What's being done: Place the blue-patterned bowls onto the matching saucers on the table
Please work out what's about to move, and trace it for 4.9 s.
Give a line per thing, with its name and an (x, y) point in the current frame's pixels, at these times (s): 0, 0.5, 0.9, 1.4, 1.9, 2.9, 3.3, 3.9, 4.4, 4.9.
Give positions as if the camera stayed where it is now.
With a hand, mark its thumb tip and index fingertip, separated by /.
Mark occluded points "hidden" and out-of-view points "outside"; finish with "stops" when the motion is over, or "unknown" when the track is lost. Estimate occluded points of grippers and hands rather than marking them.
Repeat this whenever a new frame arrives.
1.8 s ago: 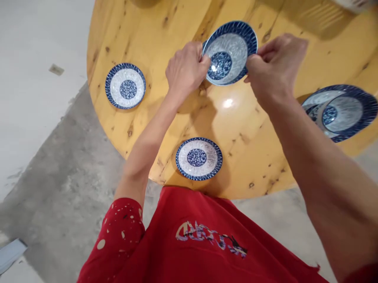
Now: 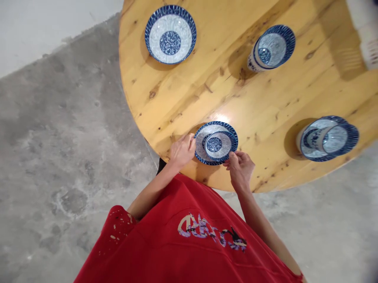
blue-patterned bowl: (273, 47) (273, 47) (273, 47) (273, 47) (272, 41) (259, 76) (154, 112) (136, 59) (168, 35) (170, 37)
left hand: (193, 140)/(195, 137) (183, 140)/(186, 137) (185, 124)/(189, 125) (236, 53)/(229, 62) (263, 37)/(248, 44) (239, 69)/(230, 79) (141, 103)/(139, 113) (120, 52)/(121, 61) (158, 17)/(157, 28) (162, 13)/(160, 25)
right hand: (229, 152)/(231, 155) (227, 153)/(229, 157) (249, 148)/(244, 152) (276, 92)/(270, 94) unknown

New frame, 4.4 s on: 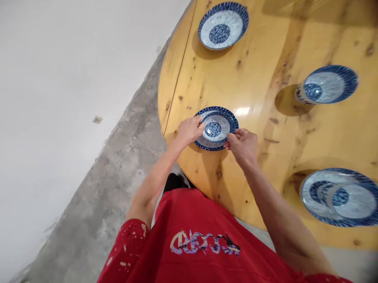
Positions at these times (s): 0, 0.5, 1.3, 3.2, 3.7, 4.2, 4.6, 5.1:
blue-patterned bowl: (328, 85) (328, 85) (328, 85) (284, 86) (252, 65) (227, 16) (222, 20) (223, 22)
left hand: (202, 124)/(202, 128) (203, 120)/(202, 125) (152, 113)/(154, 117) (262, 79)/(256, 90) (241, 53)/(236, 63) (216, 5)/(213, 13) (213, 10)/(211, 17) (214, 12)/(214, 19)
right hand: (228, 136)/(229, 135) (229, 137)/(229, 137) (215, 147)/(213, 150) unknown

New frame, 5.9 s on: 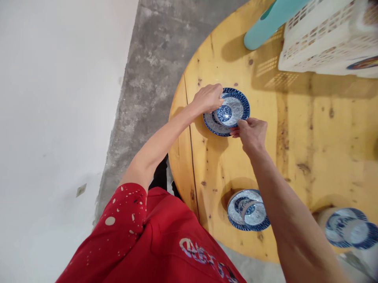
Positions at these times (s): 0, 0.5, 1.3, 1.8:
right hand: (238, 125)/(236, 126) (240, 123)/(235, 126) (203, 194)/(196, 190) (238, 264)/(221, 240)

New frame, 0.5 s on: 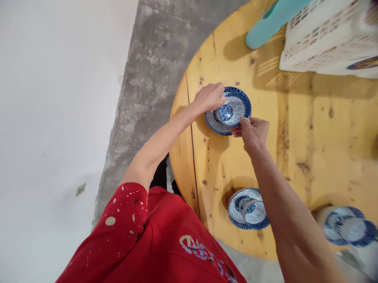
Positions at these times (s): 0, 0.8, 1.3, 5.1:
right hand: (241, 122)/(237, 125) (205, 193)/(197, 189) (239, 262)/(222, 239) unknown

